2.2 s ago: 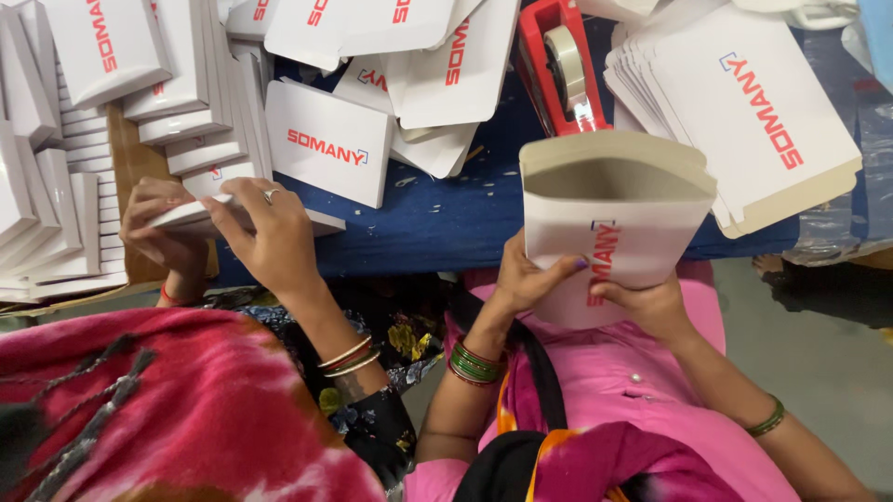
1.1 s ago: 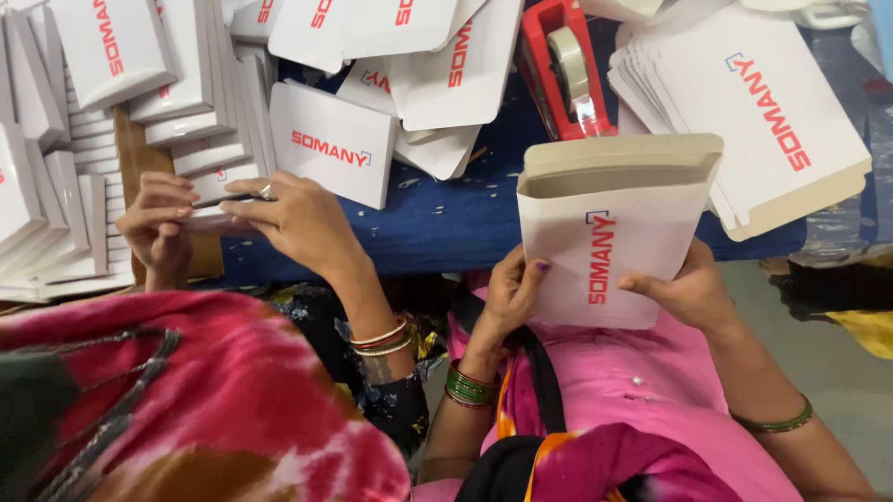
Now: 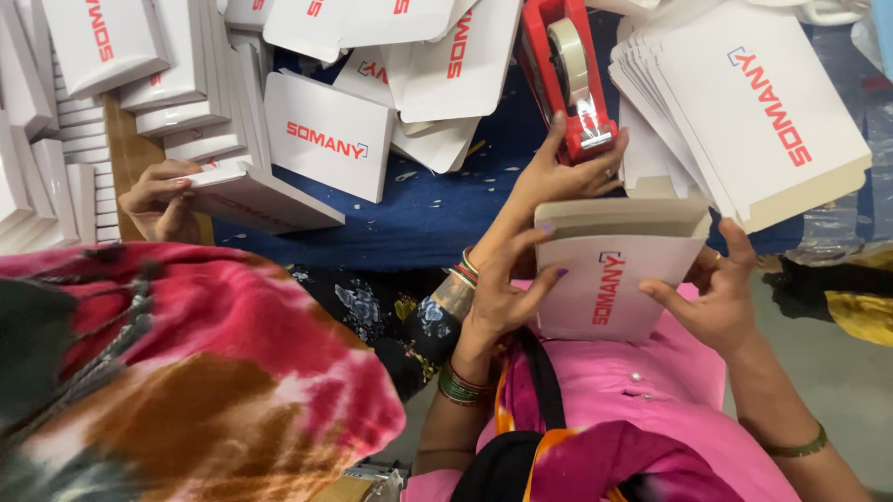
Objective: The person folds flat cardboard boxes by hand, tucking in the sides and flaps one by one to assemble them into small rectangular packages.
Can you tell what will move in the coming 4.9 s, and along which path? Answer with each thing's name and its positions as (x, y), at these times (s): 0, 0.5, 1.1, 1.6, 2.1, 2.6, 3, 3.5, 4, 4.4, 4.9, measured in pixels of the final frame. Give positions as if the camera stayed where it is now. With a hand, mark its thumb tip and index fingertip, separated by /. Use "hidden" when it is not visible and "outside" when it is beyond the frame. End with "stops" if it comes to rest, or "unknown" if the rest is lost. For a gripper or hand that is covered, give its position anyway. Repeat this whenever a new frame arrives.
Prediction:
white SOMANY cardboard box: (614, 272) (620, 284) (626, 290) (648, 293) (658, 302) (653, 302) (590, 318) (536, 315) (559, 320) stops
red tape dispenser: (569, 77) (569, 77) (569, 77) (569, 77) (569, 77) (569, 77) (569, 77) (551, 82) (558, 89) stops
left hand: (561, 269)/(547, 231) (568, 268)/(567, 249) (574, 270)/(587, 256) (602, 271)/(612, 241) (612, 268)/(637, 251) (619, 275)/(637, 258) (565, 345)/(560, 345) (518, 359)/(507, 364) (543, 362)/(527, 367) (539, 357)/(520, 363) (535, 360)/(515, 365)
right hand: (646, 285)/(710, 219) (686, 274)/(698, 244) (722, 263)/(710, 255) (725, 282)/(721, 256) (735, 295)/(725, 277) (724, 306)/(722, 287) (652, 212)/(656, 173) (575, 163)/(575, 123) (568, 122)/(572, 134) (597, 173)/(599, 189) (608, 197)/(607, 192)

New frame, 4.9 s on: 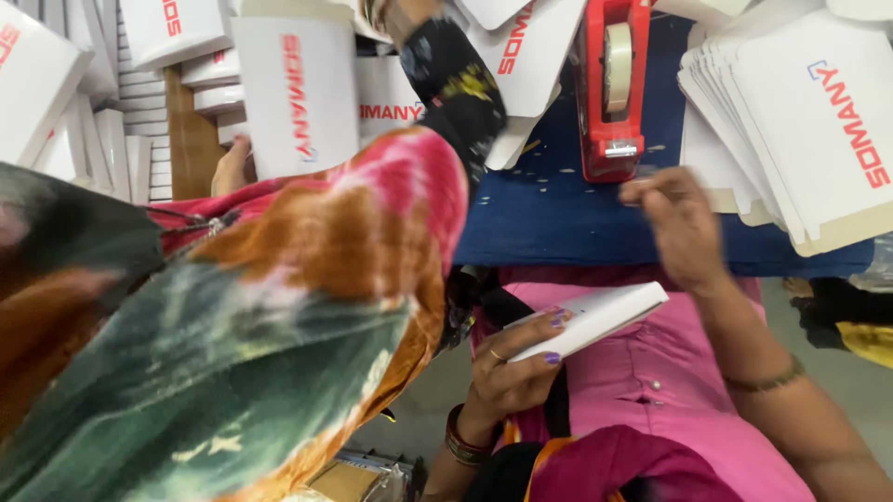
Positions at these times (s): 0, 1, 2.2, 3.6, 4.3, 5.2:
white SOMANY cardboard box: (589, 318) (637, 268) (387, 14) stops
white SOMANY cardboard box: (823, 125) (823, 125) (823, 125) (759, 144) (658, 254) (657, 279)
left hand: (566, 351)/(547, 353) (633, 324)/(626, 324) (553, 277)/(520, 227) (660, 275)/(665, 254) (602, 301)/(627, 270) (577, 336)/(665, 288)
right hand: (646, 194)/(646, 189) (664, 304)/(706, 221) (572, 38)/outside (762, 226)/(765, 205) (689, 253)/(723, 205) (705, 301)/(665, 293)

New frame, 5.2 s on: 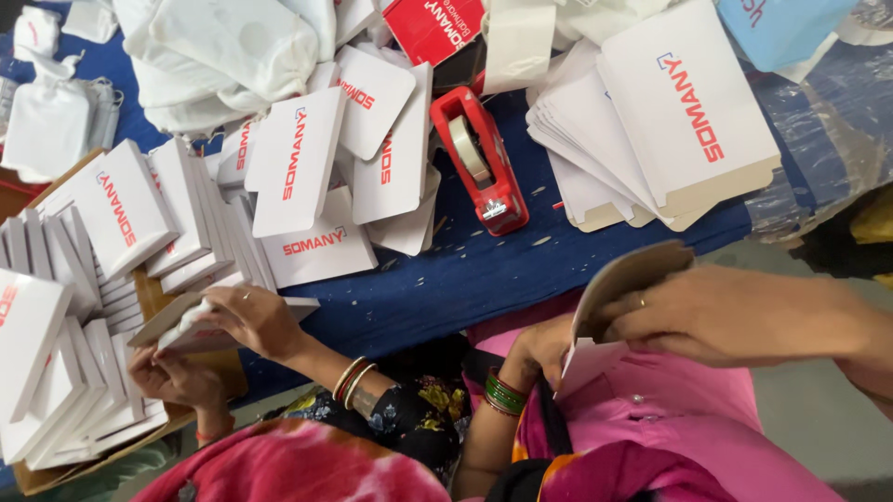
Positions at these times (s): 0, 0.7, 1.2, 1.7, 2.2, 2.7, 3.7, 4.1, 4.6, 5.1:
white SOMANY cardboard box: (614, 318) (590, 275) (591, 284) (581, 281) (580, 279) (572, 278) (559, 248) (610, 290) (597, 320) (599, 330)
left hand: (558, 395)/(630, 317) (550, 314)/(536, 259) (587, 323)/(564, 274) (582, 321)/(568, 288) (559, 296)/(548, 280) (548, 301)/(550, 291) (535, 309)/(526, 280) (557, 321)/(543, 283) (550, 323)/(534, 298) (539, 316)/(530, 301)
right hand: (650, 347)/(615, 343) (654, 276)/(634, 203) (623, 305)/(623, 221) (600, 313)/(612, 222) (588, 312)/(586, 279) (584, 313)/(583, 273) (609, 311)/(613, 267) (655, 283)/(696, 230) (656, 309)/(662, 270) (682, 292)/(678, 259)

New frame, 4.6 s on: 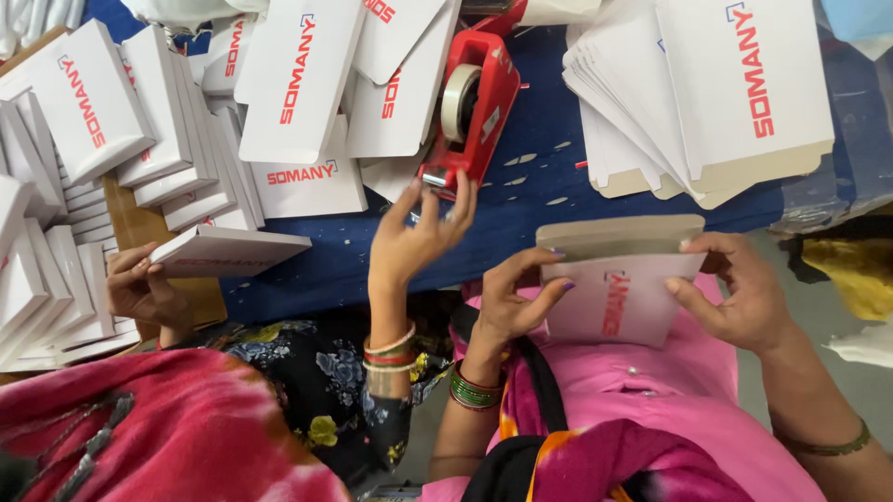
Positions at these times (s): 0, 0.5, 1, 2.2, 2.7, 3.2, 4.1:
white SOMANY cardboard box: (617, 283) (620, 292) (632, 288) (634, 282) (492, 344) (513, 319) (514, 318)
red tape dispenser: (470, 112) (470, 112) (470, 112) (470, 112) (482, 108) (529, 97) (503, 91)
left hand: (566, 283)/(553, 255) (557, 272)/(550, 257) (584, 281)/(582, 243) (601, 284)/(596, 271) (475, 363)/(448, 382) (497, 341)/(471, 356) (502, 340)/(473, 353)
right hand: (674, 282)/(687, 243) (707, 266)/(709, 231) (700, 270)/(706, 244) (687, 260)/(685, 242) (461, 201)/(473, 160) (591, 126)/(579, 116) (597, 171)/(590, 178)

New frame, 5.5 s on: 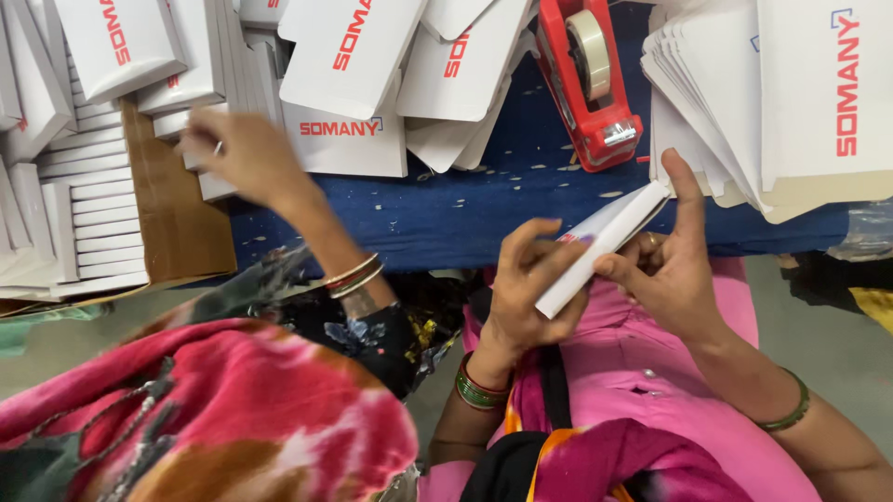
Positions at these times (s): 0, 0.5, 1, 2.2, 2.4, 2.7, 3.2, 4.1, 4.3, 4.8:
white SOMANY cardboard box: (606, 245) (663, 232) outside stops
white SOMANY cardboard box: (834, 89) (834, 89) (834, 89) (658, 196) (641, 214) (705, 246) (692, 322) (670, 266) (690, 245) (648, 253)
left hand: (578, 280)/(580, 250) (560, 297)/(524, 227) (511, 276)/(487, 240) (592, 263)/(568, 189) (584, 256)/(585, 210) (604, 304)/(639, 268) (570, 362)/(685, 284) (621, 303)/(655, 207) (615, 275)/(606, 196) (644, 319)/(606, 212)
right hand: (602, 259)/(672, 162) (672, 237)/(676, 217) (565, 75)/(589, 15) (706, 278)/(719, 239) (721, 270)/(800, 229) (689, 283)/(731, 246) (707, 359)/(659, 340) (762, 232)/(716, 171) (772, 254)/(741, 172) (688, 288)/(686, 197)

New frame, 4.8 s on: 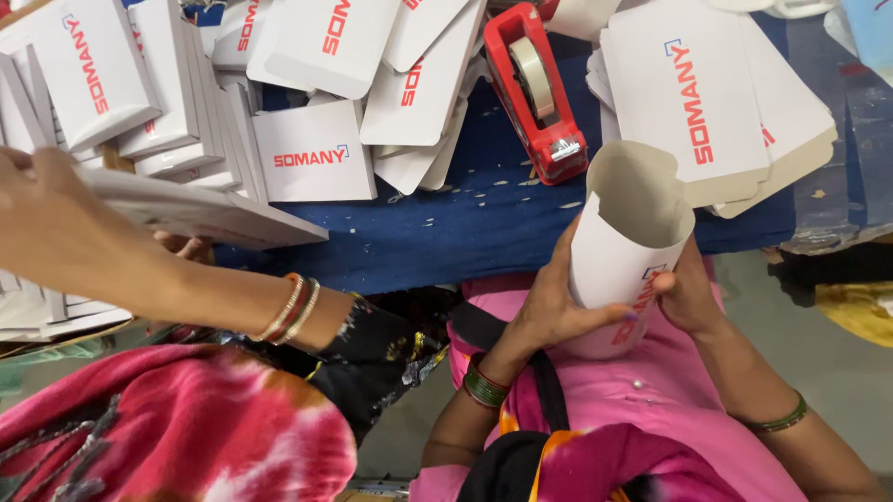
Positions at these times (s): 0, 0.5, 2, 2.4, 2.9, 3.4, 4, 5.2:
white SOMANY cardboard box: (625, 251) (630, 258) (625, 229) (628, 246) (607, 237) (612, 227) (621, 285) (657, 293)
left hand: (627, 316)/(583, 213) (620, 320)/(598, 222) (585, 283)/(574, 241) (573, 283)/(576, 274) (569, 278)/(571, 258) (564, 292)/(553, 243) (574, 286)/(550, 241) (605, 283)/(604, 263)
right hand: (667, 283)/(661, 193) (657, 300)/(670, 205) (632, 273)/(632, 222) (690, 272)/(669, 209) (643, 296)/(641, 239) (634, 299)/(638, 272) (686, 284)/(730, 242) (730, 291)/(738, 269)

